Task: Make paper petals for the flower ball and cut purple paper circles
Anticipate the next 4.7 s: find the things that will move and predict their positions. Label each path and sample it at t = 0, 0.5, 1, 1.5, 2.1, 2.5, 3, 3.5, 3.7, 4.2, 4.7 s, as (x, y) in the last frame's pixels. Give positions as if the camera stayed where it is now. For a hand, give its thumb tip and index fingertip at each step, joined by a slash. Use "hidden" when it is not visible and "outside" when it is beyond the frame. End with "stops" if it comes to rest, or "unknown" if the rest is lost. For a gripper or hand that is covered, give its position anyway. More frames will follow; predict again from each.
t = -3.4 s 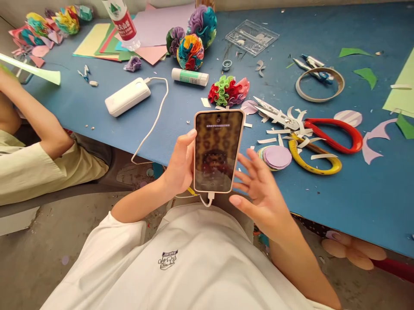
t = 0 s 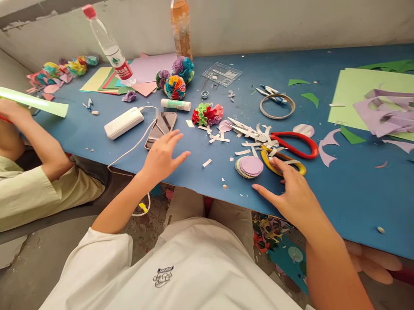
stack of colored paper circles: (250, 166) (253, 168) (253, 166) (244, 184) (208, 162) (200, 155) (191, 151) stops
purple paper circle with tape strips: (226, 126) (226, 126) (226, 126) (226, 126) (226, 126) (226, 126) (233, 129) (243, 134) (244, 134) (245, 131) (247, 132)
yellow-handled scissors: (267, 152) (267, 152) (267, 152) (267, 152) (267, 152) (260, 147) (280, 148) (317, 159) stops
red-handled scissors: (273, 138) (273, 138) (273, 138) (273, 138) (273, 138) (278, 137) (298, 136) (289, 136) stops
left hand: (187, 152)/(183, 135) (247, 178)/(252, 169) (250, 178)/(257, 155) (242, 198)/(247, 170) (198, 164)/(209, 159) (212, 138)/(209, 133) (229, 123)/(228, 126) (246, 126)/(239, 123) (245, 145)/(236, 133) (216, 136)/(224, 132) (241, 138)/(243, 135)
right hand: (253, 183)/(268, 157) (254, 185)/(254, 163) (270, 185)/(281, 162) (248, 186)/(247, 173) (234, 182)/(239, 150) (249, 132)/(247, 122) (271, 121)/(271, 110) (251, 135)/(245, 139) (250, 136)/(249, 138) (250, 135)/(251, 136) (248, 140)/(248, 136)

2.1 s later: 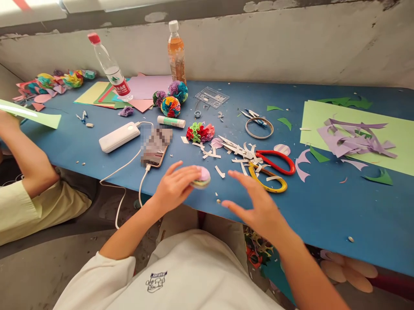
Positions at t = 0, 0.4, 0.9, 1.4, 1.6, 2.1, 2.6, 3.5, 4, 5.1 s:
stack of colored paper circles: (201, 177) (193, 169) (185, 165) stops
purple paper circle with tape strips: (217, 142) (217, 142) (223, 146) (231, 152) (233, 152) (233, 149) (235, 150) (235, 162) (228, 159) (238, 164)
yellow-handled scissors: (255, 169) (246, 162) (262, 164) (290, 179) stops
red-handled scissors: (258, 155) (260, 154) (276, 154) (269, 154) stops
left hand: (192, 178)/(203, 174) (204, 154)/(202, 148) (219, 140)/(218, 142) (234, 147)/(228, 143) (234, 163)/(225, 151) (208, 151)/(215, 148) (230, 156)/(231, 152) (235, 160)/(237, 161) (216, 144)/(222, 138) (241, 163)/(240, 158)
right hand: (225, 195)/(228, 167) (236, 149)/(234, 139) (254, 140)/(253, 131) (239, 154)/(234, 156) (238, 155)/(237, 156) (238, 153)/(239, 154) (236, 158)/(236, 154) (236, 165)/(231, 167) (237, 161)/(237, 163) (241, 165)/(239, 167)

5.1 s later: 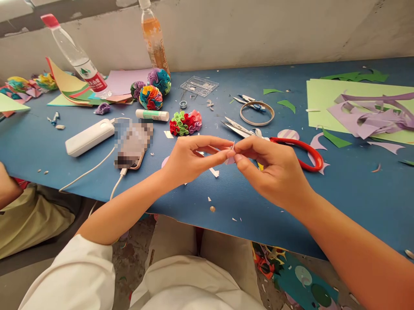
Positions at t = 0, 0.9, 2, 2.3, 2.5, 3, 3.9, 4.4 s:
purple paper circle with tape strips: (231, 155) (227, 151) (226, 154) (225, 154) (226, 153) (224, 155) (225, 153) (223, 151)
left hand: (234, 152)/(234, 146) (227, 151)/(230, 151) (228, 150)/(227, 151) (226, 152)/(225, 154) (224, 153)/(227, 156) (224, 154)/(227, 156) (224, 153)/(227, 153) (219, 150)/(224, 153)
right hand: (234, 155)/(233, 158) (232, 152)/(224, 153) (230, 154)/(224, 155) stops

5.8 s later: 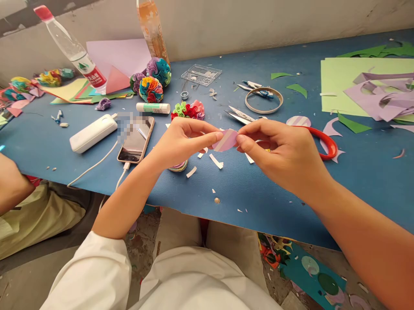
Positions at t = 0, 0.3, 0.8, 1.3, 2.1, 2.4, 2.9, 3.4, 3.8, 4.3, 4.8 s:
purple paper circle with tape strips: (226, 139) (228, 133) (233, 129) (230, 137) (229, 138) (230, 139) (230, 141) (230, 139) (222, 122) (199, 121) (162, 140)
white tape backing strip: hidden hidden hidden hidden hidden hidden hidden (234, 139) (232, 133) (245, 152) (245, 152)
left hand: (226, 134)/(223, 141) (223, 131)/(224, 129) (228, 137)/(234, 136) (228, 144)/(233, 148) (226, 142)/(231, 146) (229, 145)/(233, 149) (230, 143)/(232, 146) (232, 142)/(233, 145) (213, 114)/(215, 118) (192, 125)/(195, 122) (152, 141)/(161, 139)
right hand: (234, 138)/(234, 141) (239, 140)/(235, 149) (236, 138)/(227, 139) (234, 143)/(225, 147) (235, 143)/(226, 148) (235, 142)/(227, 149) (235, 142)/(224, 148) (237, 140)/(226, 148) (239, 137)/(241, 149) (243, 124)/(235, 119) (176, 138)/(169, 142)

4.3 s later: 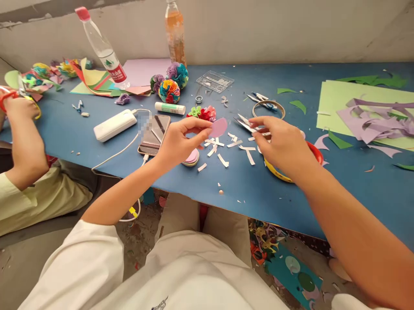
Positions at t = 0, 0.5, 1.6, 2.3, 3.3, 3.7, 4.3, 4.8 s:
purple paper circle with tape strips: (217, 128) (187, 139) (189, 151) (189, 151) (191, 151) stops
left hand: (212, 131)/(213, 128) (176, 140)/(183, 138) (177, 148)/(183, 149) (177, 147)/(183, 147) (180, 159)/(186, 157) (185, 156)/(187, 156) (187, 151)/(192, 145) (187, 150)/(193, 147)
right hand: (251, 133)/(244, 129) (197, 140)/(190, 142) (196, 156)/(191, 159) (197, 155)/(191, 157) (196, 160)/(187, 160) (194, 157)/(188, 160) (196, 150)/(195, 145) (197, 151)/(193, 147)

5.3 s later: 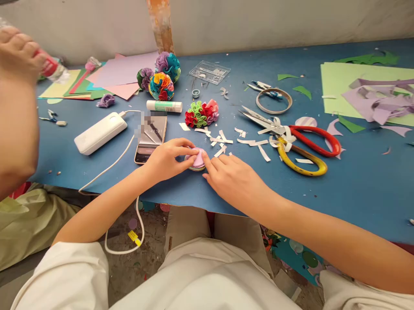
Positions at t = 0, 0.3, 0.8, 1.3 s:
stack of colored paper circles: (197, 161) (199, 160) (172, 141) (172, 141)
purple paper circle with tape strips: (198, 158) (200, 157) (172, 138) (172, 138)
yellow-handled scissors: (286, 147) (286, 147) (281, 143) (304, 149)
red-handled scissors: (291, 131) (291, 131) (295, 130) (311, 137)
pile of white paper scraps: (219, 141) (219, 141) (222, 143) (270, 158)
left hand: (194, 156)/(199, 154) (211, 172)/(210, 143) (219, 146)/(202, 126) (274, 164)/(278, 145)
right hand: (208, 170)/(202, 153) (239, 168)/(231, 158) (278, 156)/(281, 134) (317, 162)/(314, 136)

